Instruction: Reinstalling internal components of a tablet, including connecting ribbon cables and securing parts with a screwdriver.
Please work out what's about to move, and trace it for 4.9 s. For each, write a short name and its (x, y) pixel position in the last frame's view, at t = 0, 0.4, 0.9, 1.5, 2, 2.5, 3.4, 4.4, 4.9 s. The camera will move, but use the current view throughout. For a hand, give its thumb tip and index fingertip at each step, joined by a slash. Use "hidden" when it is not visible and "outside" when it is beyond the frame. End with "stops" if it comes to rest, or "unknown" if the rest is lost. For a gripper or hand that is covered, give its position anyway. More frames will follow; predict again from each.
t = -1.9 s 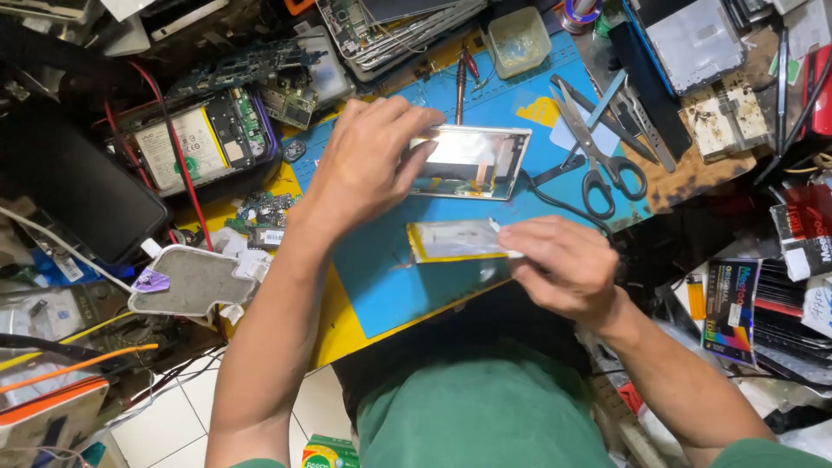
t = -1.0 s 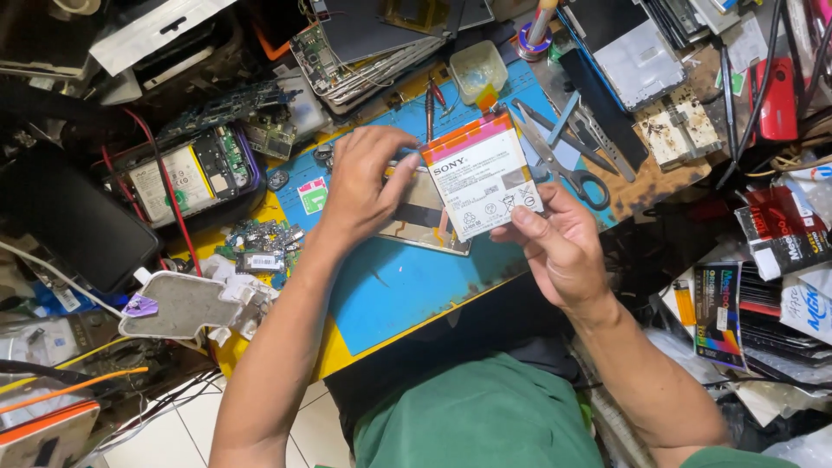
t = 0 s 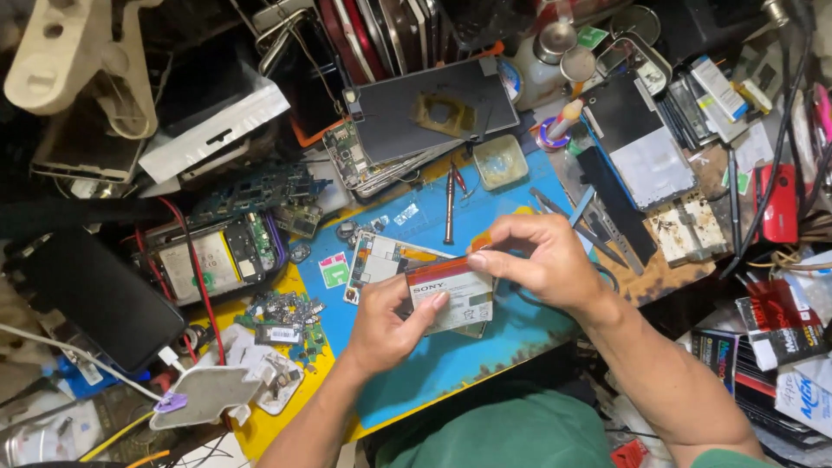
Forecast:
white opened phone chassis: (397, 266) (397, 266) (397, 266) (397, 266) (397, 266) (397, 266) (397, 266) (426, 286) (427, 283)
Sony battery: (451, 294) (463, 328) (467, 359) (470, 362) (433, 369) (443, 340) (463, 321) (422, 246) (405, 214)
left hand: (447, 292)/(443, 296) (452, 305)/(450, 308) (455, 311)/(458, 309) (454, 310)/(464, 311) (433, 316)/(418, 261) (430, 303)/(433, 291) (393, 278)/(435, 286) (372, 260)/(356, 234) (358, 258)/(346, 230)
right hand: (472, 257)/(476, 250) (483, 290)/(477, 257) (493, 269)/(491, 267) (487, 312)/(489, 306) (483, 305)/(471, 309) (497, 288)/(507, 235) (503, 278)/(502, 282) unknown

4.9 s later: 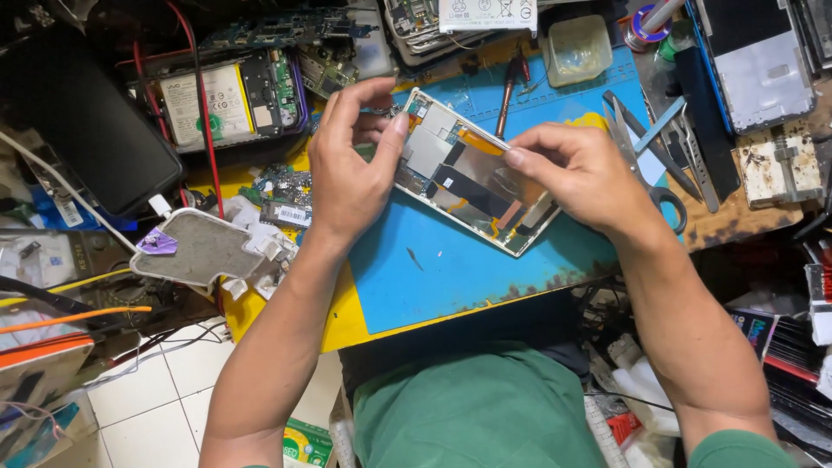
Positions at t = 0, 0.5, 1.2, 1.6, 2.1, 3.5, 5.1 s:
white opened phone chassis: (471, 174) (453, 145) (445, 136) (500, 240) (454, 238) (435, 206) (435, 206)
copper-handled precision screwdriver: (507, 96) (507, 96) (507, 96) (507, 96) (509, 103) (601, 111) hidden
left hand: (399, 120)/(389, 83) (399, 129)/(435, 174) (381, 136)/(416, 159) (474, 309)/(518, 171) (450, 292)/(463, 190) (483, 251)/(474, 162) unknown
right hand: (512, 155)/(502, 152) (524, 165)/(510, 155) (544, 188)/(539, 156) (573, 198)/(548, 183) (494, 141)/(493, 124) (653, 87)/(658, 64) (577, 346)/(579, 342)

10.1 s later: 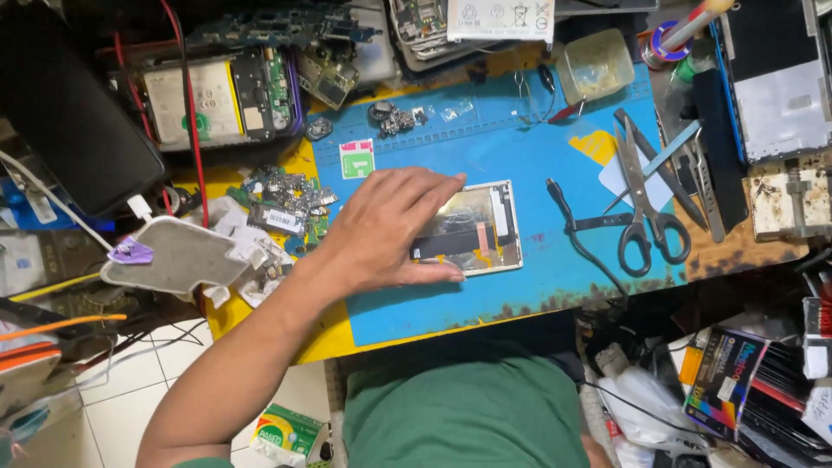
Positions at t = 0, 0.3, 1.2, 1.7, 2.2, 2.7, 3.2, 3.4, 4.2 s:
white opened phone chassis: (439, 234) (439, 234) (424, 216) (421, 214) (424, 227) (429, 226) stops
copper-handled precision screwdriver: hidden hidden (563, 192) (566, 172) (563, 169) (575, 149) (538, 163) (545, 156) (537, 196)
left hand: (462, 282)/(462, 185) (470, 293)/(472, 184) (466, 264)/(454, 167) (484, 263)/(472, 154) (489, 280)/(489, 162) (477, 273)/(483, 174) (486, 280)/(487, 160) (476, 267)/(482, 157) (483, 228)/(467, 160)
right hand: (569, 449)/(566, 443) (676, 379)/(645, 373) (546, 196)/(582, 150) (547, 176)/(578, 135) (552, 169)/(586, 124) (542, 154)/(545, 117) (518, 181)/(512, 177) (526, 167)/(519, 158) (504, 207)/(520, 184)

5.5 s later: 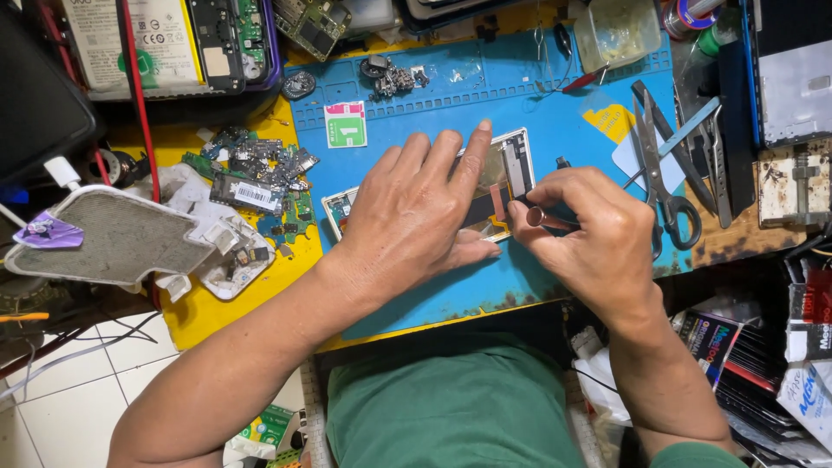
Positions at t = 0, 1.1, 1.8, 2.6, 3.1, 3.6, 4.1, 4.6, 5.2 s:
copper-handled precision screwdriver: (554, 222) (594, 186) (562, 197) (562, 196) (573, 188) (643, 179) (623, 179) (632, 205) (582, 164)
left hand: (491, 253)/(486, 125) (487, 252)/(487, 129) (488, 253)/(489, 125) (489, 255)/(488, 126) (487, 256)/(513, 143) (488, 258)/(507, 156) (487, 254)/(507, 163) (486, 252)/(503, 158) (488, 246)/(540, 141)
right hand: (519, 201)/(536, 202) (578, 187)/(571, 183) (512, 192)/(542, 191) (521, 192)/(540, 173) (527, 190)/(546, 167) (682, 170)/(640, 162) (605, 167)/(627, 163) (613, 193)/(632, 186) (544, 174)/(538, 144)

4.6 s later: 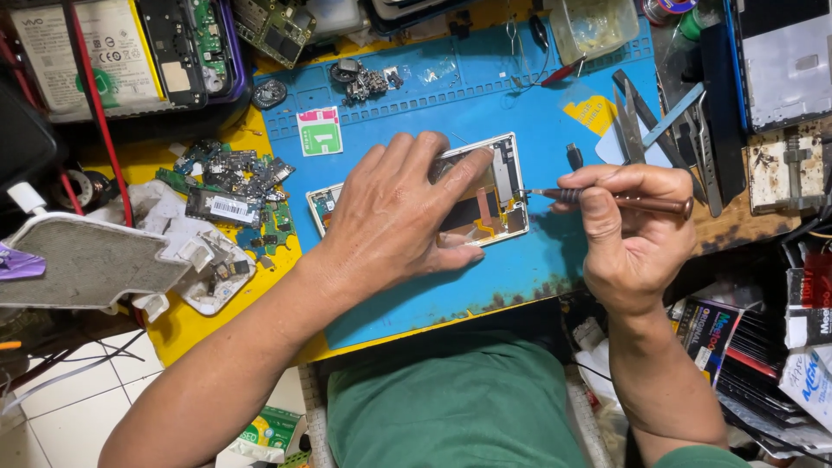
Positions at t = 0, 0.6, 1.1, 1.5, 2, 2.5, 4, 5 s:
white opened phone chassis: (419, 203) (424, 206) (470, 125) (422, 241) (455, 257) (477, 267) (492, 288) (483, 282)
copper-handled precision screwdriver: (614, 200) (563, 159) (665, 118) (581, 150) (543, 197) (532, 193) (535, 180) (525, 201)
left hand: (472, 253)/(481, 157) (473, 246)/(515, 139) (524, 308)/(496, 213) (506, 299)/(491, 150) (509, 248)/(479, 145) (520, 288)/(489, 153) (523, 290)/(503, 168) (521, 286)/(498, 162)
right hand: (594, 189)/(613, 180) (525, 171)/(518, 140) (615, 121)/(597, 106) (530, 158)/(521, 129) (508, 199)/(504, 173) (509, 207)/(498, 172) (506, 204)/(512, 175) (519, 209)/(500, 170)

